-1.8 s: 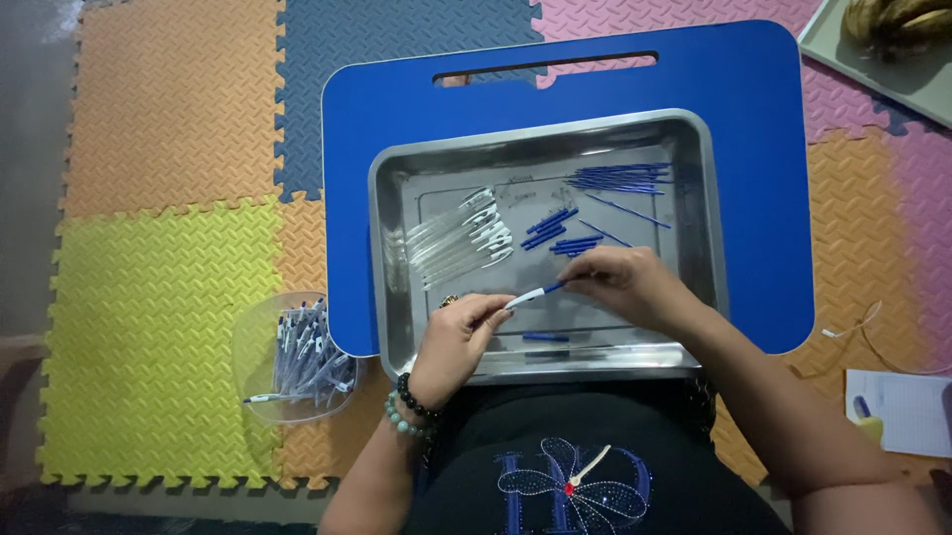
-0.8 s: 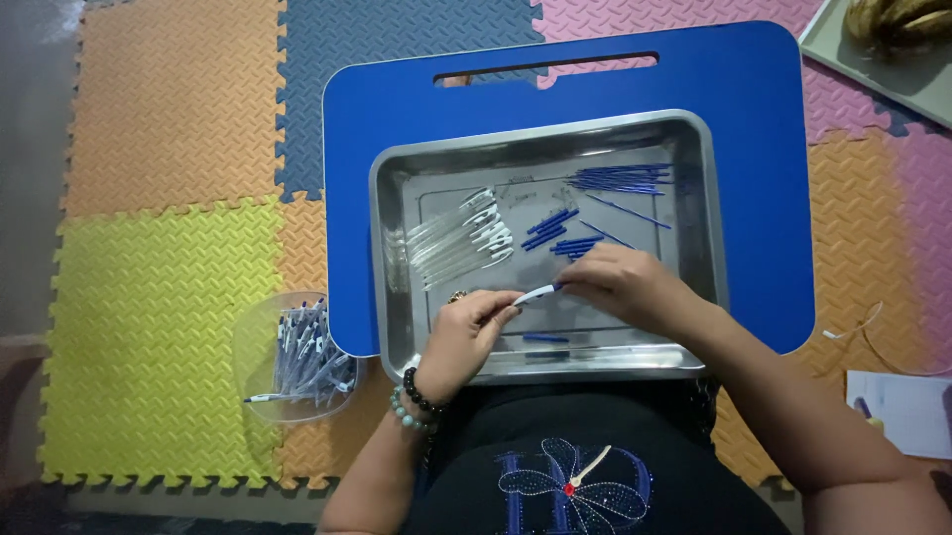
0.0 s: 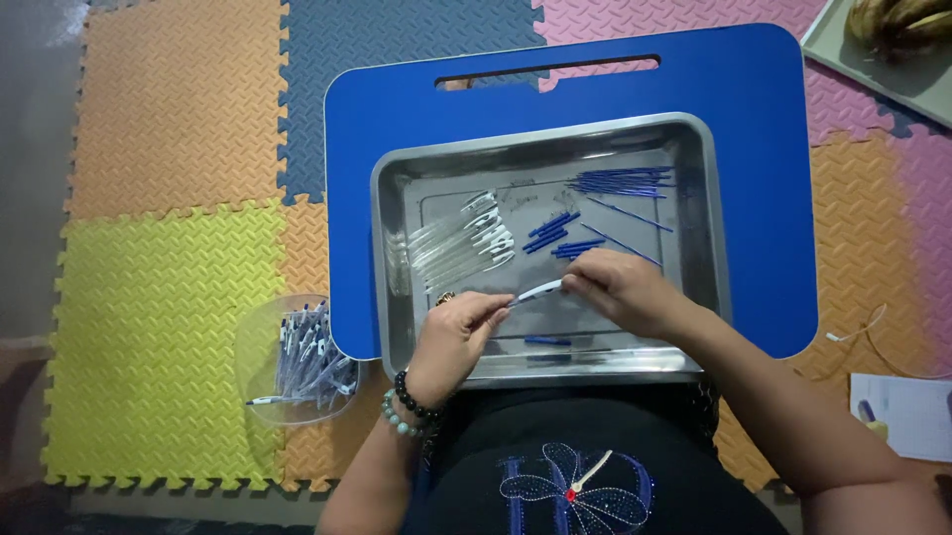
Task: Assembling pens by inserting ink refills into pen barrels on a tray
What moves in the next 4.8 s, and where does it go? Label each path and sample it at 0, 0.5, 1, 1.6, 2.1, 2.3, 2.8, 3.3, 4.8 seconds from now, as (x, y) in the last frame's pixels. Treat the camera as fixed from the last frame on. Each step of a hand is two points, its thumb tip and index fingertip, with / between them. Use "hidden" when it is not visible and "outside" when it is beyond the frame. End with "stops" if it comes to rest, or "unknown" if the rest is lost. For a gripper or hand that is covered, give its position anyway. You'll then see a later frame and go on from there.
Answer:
clear pen barrel with white clip: (528, 296) (531, 293) (278, 299) hidden hidden hidden hidden hidden hidden
clear pen barrel with white clip: hidden hidden hidden hidden (479, 279) (480, 282) (491, 272) (515, 245) (517, 257)
left hand: (508, 309)/(515, 300) (512, 311)/(518, 300) (265, 331)/(268, 320) (469, 279)/(473, 267) (464, 294)/(463, 276) (465, 295)/(461, 286) (485, 293)/(488, 285) (509, 269)/(514, 260) (521, 281)/(507, 233)
right hand: (567, 282)/(572, 293) (564, 261)/(574, 302) (591, 204)/(594, 197) (576, 217)/(584, 224) (567, 208)/(579, 203) (580, 204)/(583, 199) (583, 211)/(578, 200) (568, 201)/(565, 176) (635, 243)/(641, 237)

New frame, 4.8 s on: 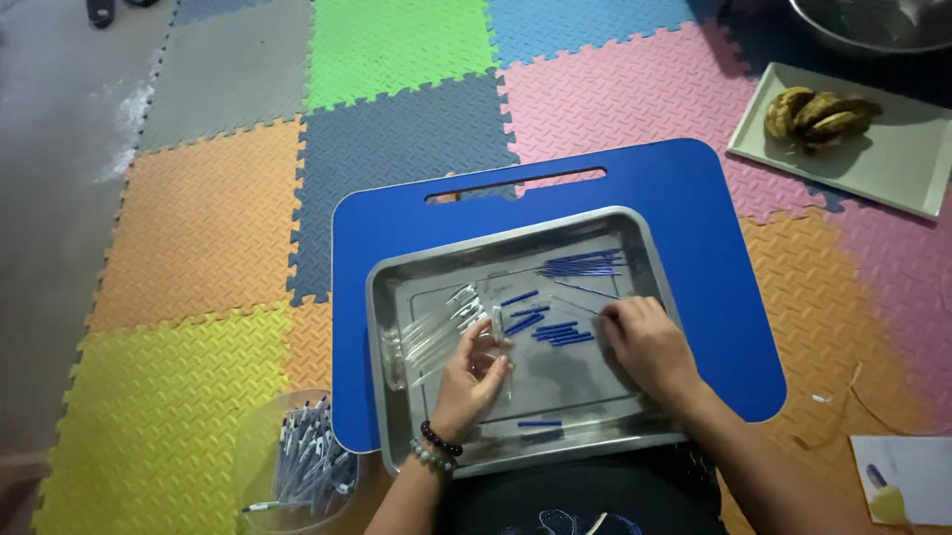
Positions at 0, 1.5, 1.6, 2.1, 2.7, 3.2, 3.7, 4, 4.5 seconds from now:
thin blue ink refill: (580, 308) (494, 337) (488, 336) hidden hidden hidden hidden hidden hidden
short blue pen plunger: (540, 424) (540, 424) (531, 417) (540, 335) (516, 341) (521, 340) (527, 339) (520, 319) (515, 321)
left hand: (505, 361)/(490, 318) (498, 362)/(477, 311) (492, 359)/(466, 308) (508, 370)/(491, 320) (505, 363)/(505, 340) (512, 365)/(514, 351) (514, 358)/(514, 351) (516, 365)/(517, 351) (506, 365)/(513, 342)
right hand: (603, 320)/(607, 314) (529, 376)/(517, 358) (534, 429)/(531, 406) (552, 350)/(537, 333) (527, 348)/(517, 338) (521, 358)/(516, 345) (524, 350)/(514, 336) (534, 324)/(527, 316) (524, 326)/(512, 313)

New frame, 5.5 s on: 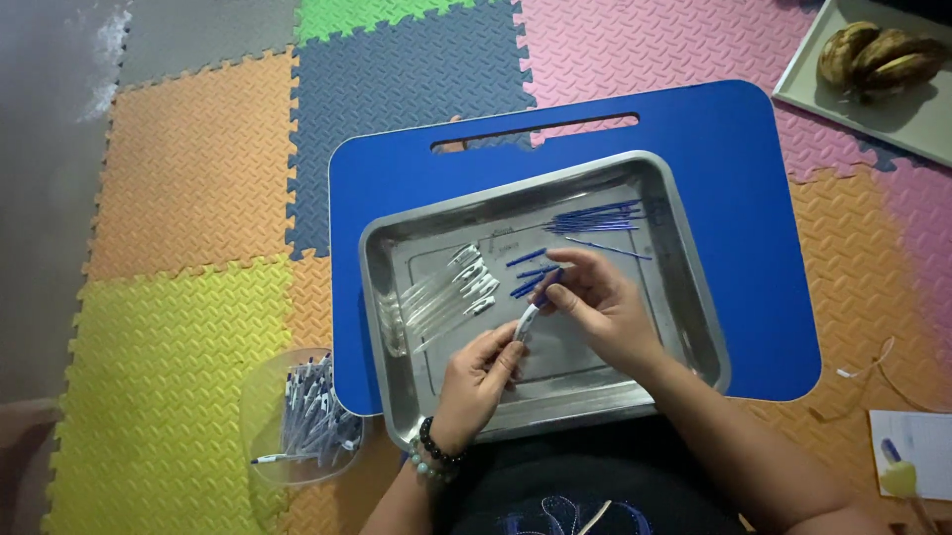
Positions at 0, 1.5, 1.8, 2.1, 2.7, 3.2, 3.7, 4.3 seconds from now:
clear pen barrel with white clip: (522, 330) (512, 326) (435, 326) (268, 401) hidden hidden hidden hidden
clear pen barrel with white clip: hidden hidden hidden (457, 318) (468, 314) (492, 327) (504, 330) (497, 321)
left hand: (518, 353)/(528, 325) (493, 346)/(505, 335) (413, 347)/(423, 333) (256, 419)/(259, 415) (458, 336)/(456, 323) (478, 351)/(481, 336) (494, 349)/(498, 336) (494, 351)/(488, 332)
right hand: (553, 295)/(547, 258) (541, 301)/(533, 297) (546, 281)/(538, 270) (559, 296)/(545, 276) (542, 295)/(546, 288) (521, 307)/(519, 299) (534, 310)/(522, 311) (630, 250)/(630, 257)

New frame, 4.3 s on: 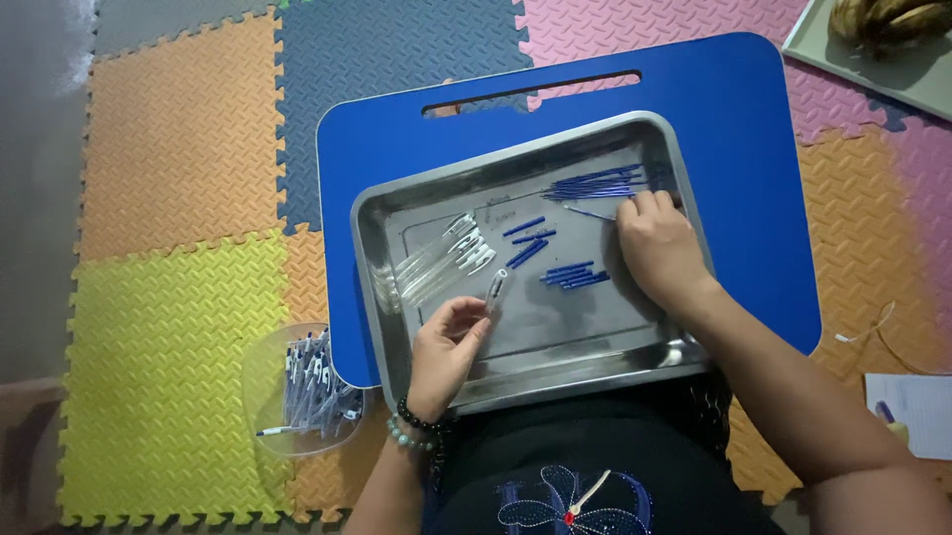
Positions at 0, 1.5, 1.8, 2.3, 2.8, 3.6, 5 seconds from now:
clear pen barrel with white clip: (494, 293) (481, 295) (487, 288) (496, 296) (506, 298) (513, 302) (302, 309)
thin blue ink refill: (598, 215) (482, 296) hidden hidden hidden hidden hidden
left hand: (491, 322)/(485, 304) (496, 322)/(480, 294) (494, 317)/(481, 294) (489, 319)/(489, 300) (492, 323)/(496, 306) (499, 328)/(502, 318) (306, 335)/(297, 323)
right hand: (630, 217)/(631, 225) (592, 271)/(588, 264) (585, 262)/(592, 251) (565, 271)/(558, 267) (564, 259)/(560, 257) (549, 281)/(545, 276) (559, 216)/(555, 208)

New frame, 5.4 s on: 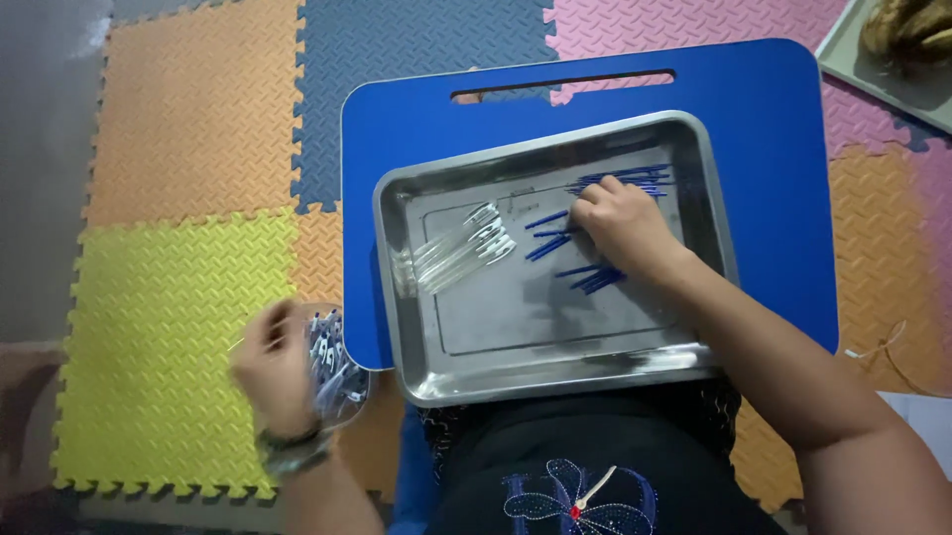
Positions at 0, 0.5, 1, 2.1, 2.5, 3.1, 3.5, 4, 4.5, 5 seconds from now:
clear pen barrel with white clip: (476, 266) (487, 270) (514, 282) (508, 274) (509, 275) (522, 288) (510, 285) (520, 278) stops
thin blue ink refill: hidden hidden hidden (571, 231) (568, 254) (558, 262) (524, 240) hidden hidden hidden
left hand: (294, 311)/(286, 300) (471, 290)/(471, 280) (498, 305)/(505, 294) (492, 301)/(499, 286) (490, 301)/(498, 288) (503, 309)/(512, 297) (502, 304)/(509, 291) (506, 304)/(511, 290) (501, 304)/(512, 290) (484, 314)/(507, 294)
right hand: (575, 221)/(576, 218) (581, 236)/(579, 230) (560, 269)/(552, 259) (599, 232)/(601, 227) (585, 251)/(585, 246) (577, 244)/(570, 240) (583, 255)/(576, 253) (588, 249)/(585, 243) (577, 257)/(579, 253) (583, 254)/(575, 250)

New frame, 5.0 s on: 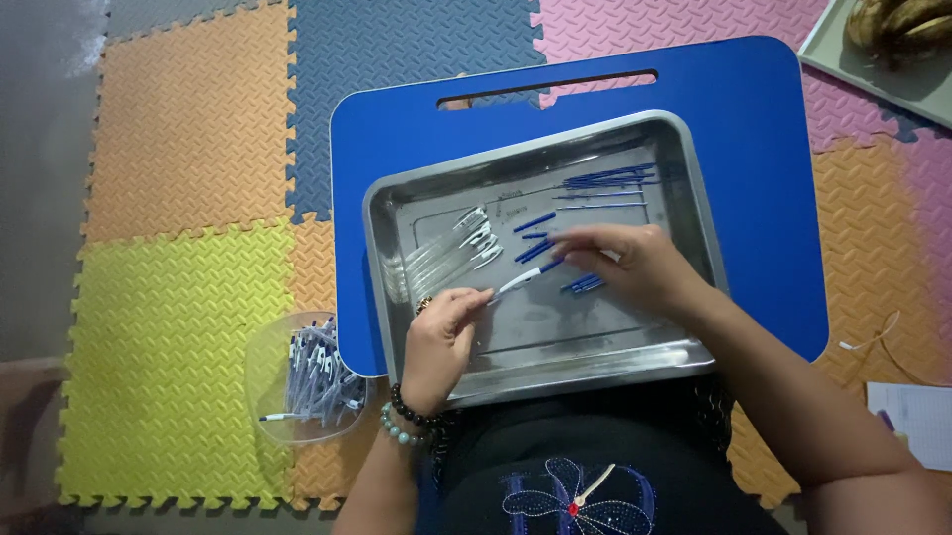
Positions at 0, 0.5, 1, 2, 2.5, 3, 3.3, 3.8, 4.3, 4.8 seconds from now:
clear pen barrel with white clip: (512, 284) (515, 287) (518, 290) (330, 312) hidden hidden hidden hidden hidden hidden
clear pen barrel with white clip: hidden hidden hidden hidden (462, 275) (489, 267) (501, 276) (510, 282) (496, 277) (497, 279)
thin blue ink refill: (601, 205) (601, 205) (601, 205) (601, 205) (601, 205) (601, 205) (601, 205) (601, 205) (599, 221) (553, 254)
left hand: (473, 317)/(494, 296) (480, 315)/(496, 297) (488, 316)/(503, 303) (313, 341)/(321, 320) (379, 291)/(375, 278) (475, 291)/(479, 280) (487, 302)/(493, 289) (497, 305)/(501, 291) (482, 302)/(487, 288) (482, 300)/(487, 288)
right hand: (565, 255)/(558, 251) (561, 263)/(559, 263) (553, 269)/(557, 268) (567, 226)/(564, 221) (545, 250)/(540, 240) (544, 244)/(542, 239) (533, 258)/(527, 249) (552, 248)/(548, 250) (599, 222)/(608, 222) (577, 247)/(577, 240)

